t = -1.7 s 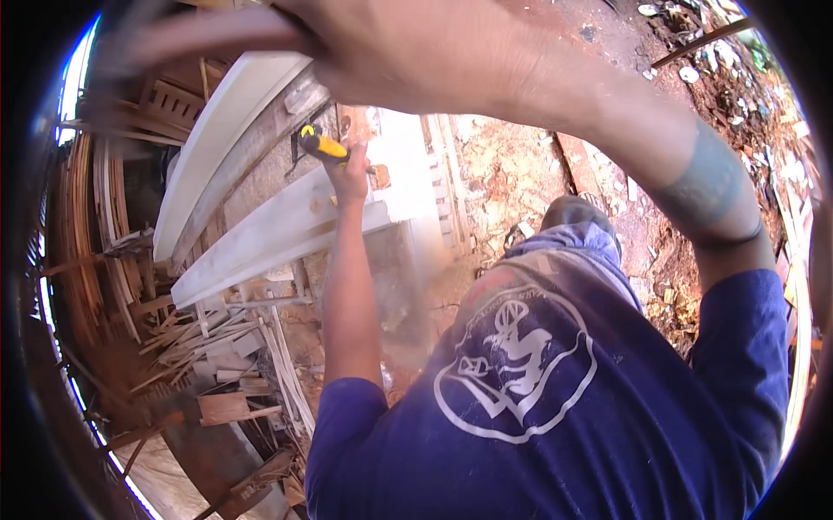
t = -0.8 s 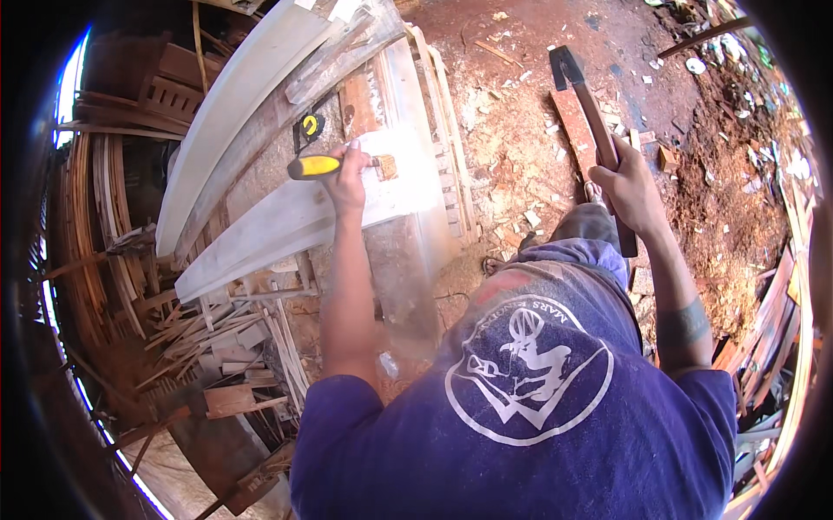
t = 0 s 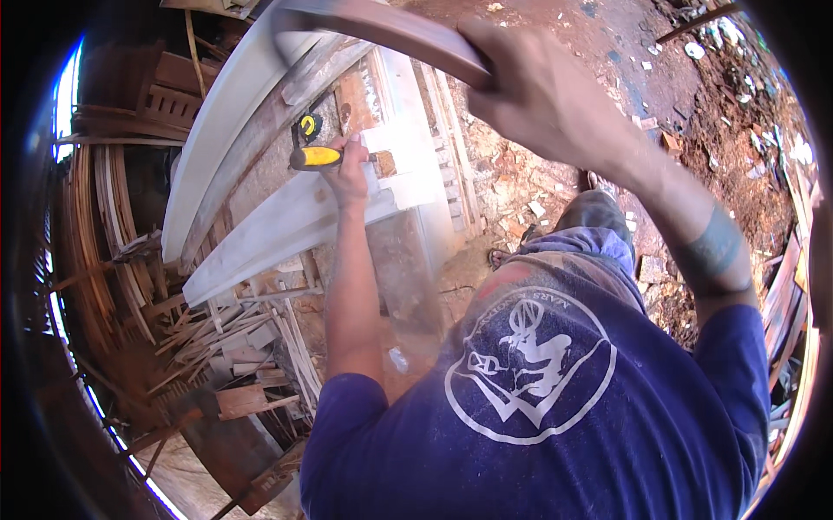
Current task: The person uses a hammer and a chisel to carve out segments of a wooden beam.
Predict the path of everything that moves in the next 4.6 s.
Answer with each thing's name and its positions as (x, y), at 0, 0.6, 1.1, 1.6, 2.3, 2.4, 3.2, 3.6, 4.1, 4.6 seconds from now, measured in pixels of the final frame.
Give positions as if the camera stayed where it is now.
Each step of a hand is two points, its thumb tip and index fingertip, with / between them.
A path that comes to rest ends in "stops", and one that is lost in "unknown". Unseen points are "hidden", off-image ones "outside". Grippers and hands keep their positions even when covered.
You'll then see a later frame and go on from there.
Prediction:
claw hammer with wooden handle: (410, 36) (247, 88) (495, 84) (441, 106) (213, 38) (258, 59) (473, 82) (241, 3) (187, 4) (493, 95)
chisel with yellow and black handle: (333, 156) (337, 145) (358, 213) (332, 151) (340, 153) (343, 150) (333, 161) (332, 152) (336, 153) (385, 223)
left hand: (352, 138)/(355, 153) (359, 127)/(358, 138) (372, 172)/(374, 189) (354, 133)/(355, 154) (366, 140)/(366, 153) (366, 138)/(367, 150) (351, 139)/(352, 164) (355, 134)/(355, 157) (365, 135)/(358, 156) (392, 177)/(389, 193)
right hand: (475, 94)/(464, 67) (355, 111)/(338, 71) (533, 126)/(523, 110) (493, 139)/(481, 126) (355, 88)/(327, 51) (383, 101)/(358, 68) (513, 119)/(512, 110) (342, 28)/(327, 5) (328, 43)/(314, 15) (524, 128)/(523, 118)

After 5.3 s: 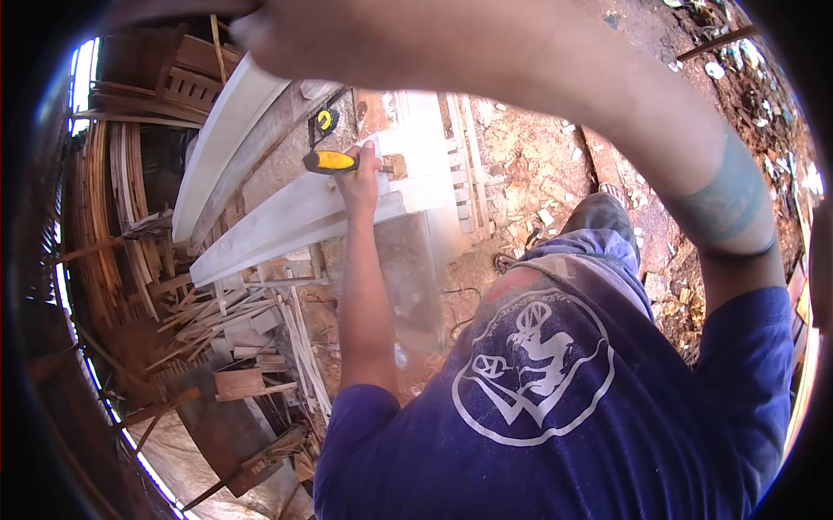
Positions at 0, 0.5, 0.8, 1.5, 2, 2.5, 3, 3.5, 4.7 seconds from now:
claw hammer with wooden handle: (202, 6) (171, 36) (411, 97) (461, 86) (404, 144) (378, 125) (403, 102) (568, 111) (284, 54)
chisel with yellow and black handle: (345, 162) (354, 160) (359, 162) (350, 156) (329, 148) (349, 154) (351, 156) (357, 219) (339, 162)
left hand: (368, 145)/(373, 165) (377, 144)/(378, 160) (384, 149)/(382, 172) (371, 140)/(372, 162) (368, 139)/(370, 160) (376, 138)/(372, 161) (376, 144)/(375, 161) (376, 192)/(380, 201) (362, 143)/(362, 163)
right hand: (314, 36)/(305, 17) (327, 82)/(314, 57) (468, 127)/(463, 113) (499, 118)/(496, 108) (444, 135)/(428, 113) (428, 109)/(403, 91) (467, 120)/(453, 103) (579, 153)/(581, 143) (354, 64)/(350, 41)

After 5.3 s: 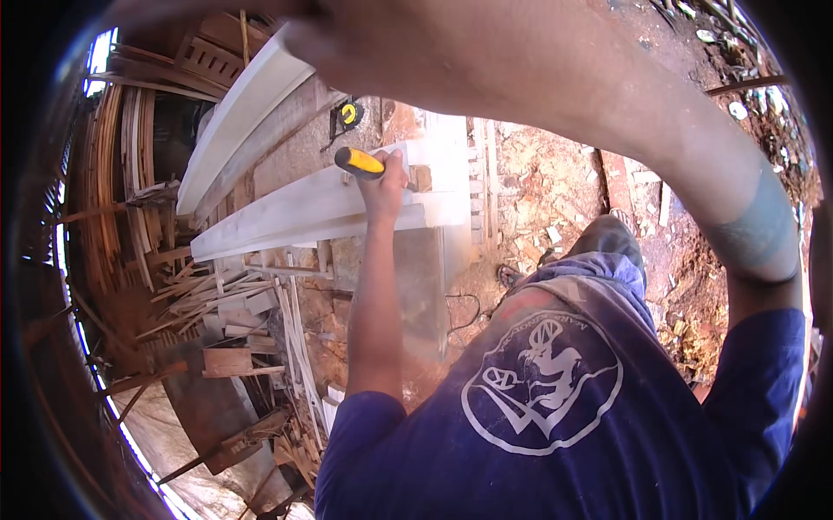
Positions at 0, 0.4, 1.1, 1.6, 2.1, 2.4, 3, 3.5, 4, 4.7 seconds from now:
claw hammer with wooden handle: (228, 6) (308, 56) (658, 213) (655, 231) (655, 224) (737, 244) (584, 209) (576, 208) (636, 213) (642, 225)
chisel with yellow and black handle: (372, 166) (374, 171) (382, 128) (508, 153) (510, 151) (512, 152) (515, 151) (505, 154) (375, 149) (513, 169)
left hand: (396, 153)/(393, 174) (401, 157)/(397, 177) (406, 126)/(402, 145) (508, 155)/(504, 147) (509, 159)/(507, 147) (512, 159)/(508, 146) (512, 161)/(510, 150) (505, 170)/(500, 152) (400, 132)/(402, 152) (515, 176)/(511, 165)
right hand: (397, 78)/(374, 46) (424, 102)/(400, 70) (643, 240)/(645, 238) (638, 250)/(642, 254) (639, 246)/(644, 250) (705, 218)/(699, 224) (602, 231)/(604, 237) (573, 236)/(575, 236) (617, 239)/(620, 240) (621, 245)/(626, 248)

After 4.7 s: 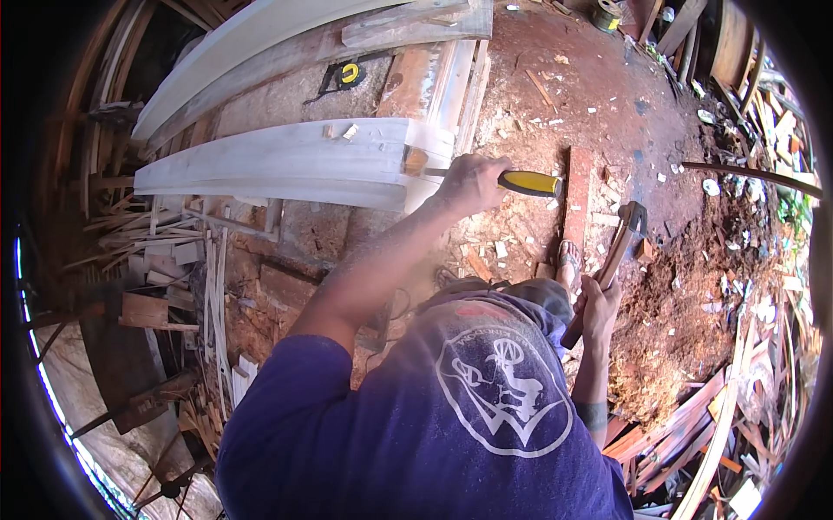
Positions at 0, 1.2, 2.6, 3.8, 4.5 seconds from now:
claw hammer with wooden handle: (612, 263) (670, 277) (608, 271) (660, 269) (571, 225)
chisel with yellow and black handle: (505, 179) (501, 184) (506, 180) (509, 174) (489, 168)
left hand: (506, 187)/(505, 174) (489, 189)/(494, 181) (507, 187)/(513, 175) (503, 181)/(507, 172) (486, 175)/(487, 168)
right hand: (588, 276)/(591, 280) (632, 270)/(632, 274) (582, 281)/(586, 286) (628, 263)/(626, 268) (555, 251)/(558, 249)

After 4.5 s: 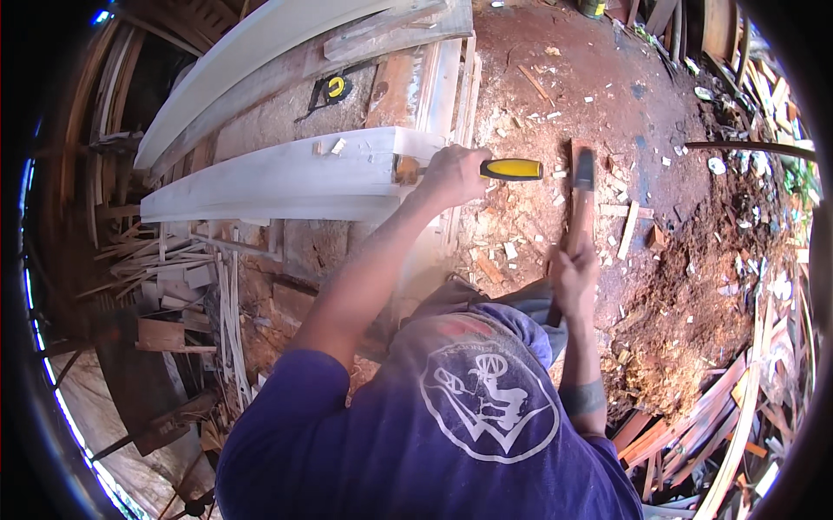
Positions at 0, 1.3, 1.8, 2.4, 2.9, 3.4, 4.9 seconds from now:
claw hammer with wooden handle: (577, 221) (623, 250) (622, 258) (638, 249) (636, 244) (617, 211) (332, 51)
chisel with yellow and black handle: (487, 169) (266, 135) (388, 132) (365, 128) (345, 133) (332, 151) (344, 156)
left hand: (484, 177)/(485, 169) (298, 111)/(287, 136) (397, 110)/(391, 132) (392, 117)/(384, 134) (362, 110)/(362, 133) (344, 120)/(352, 142) (357, 128)/(364, 146)
right hand: (562, 250)/(565, 248) (598, 260)/(602, 265) (601, 271)/(603, 276) (618, 266)/(623, 270) (618, 260)/(622, 267) (600, 233)/(609, 235) (428, 68)/(426, 40)

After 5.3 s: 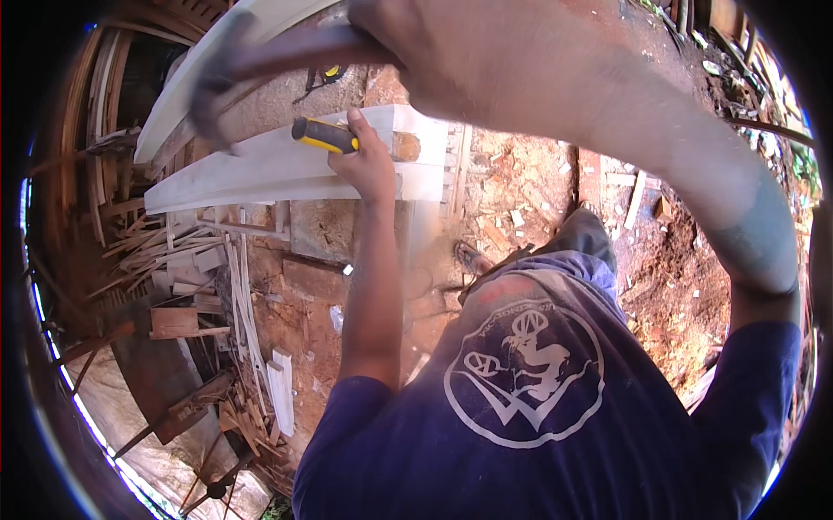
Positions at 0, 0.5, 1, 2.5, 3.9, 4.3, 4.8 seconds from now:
claw hammer with wooden handle: (319, 48) (400, 10) (598, 118) (633, 192) (626, 200) (630, 204) (687, 203)
chisel with yellow and black handle: (346, 140) (354, 150) (464, 131) (490, 149) (463, 144) (484, 141) (475, 138)
left hand: (356, 108)/(369, 129) (370, 122)/(373, 146) (466, 130)/(456, 135) (486, 159)/(480, 142) (470, 129)/(457, 145) (479, 140)/(475, 135) (476, 130)/(467, 133)
right hand: (417, 50)/(415, 26) (486, 65)/(483, 49) (592, 158)/(598, 158) (616, 213)/(622, 216) (609, 225)/(617, 227) (612, 227)/(616, 229) (642, 210)/(647, 214)

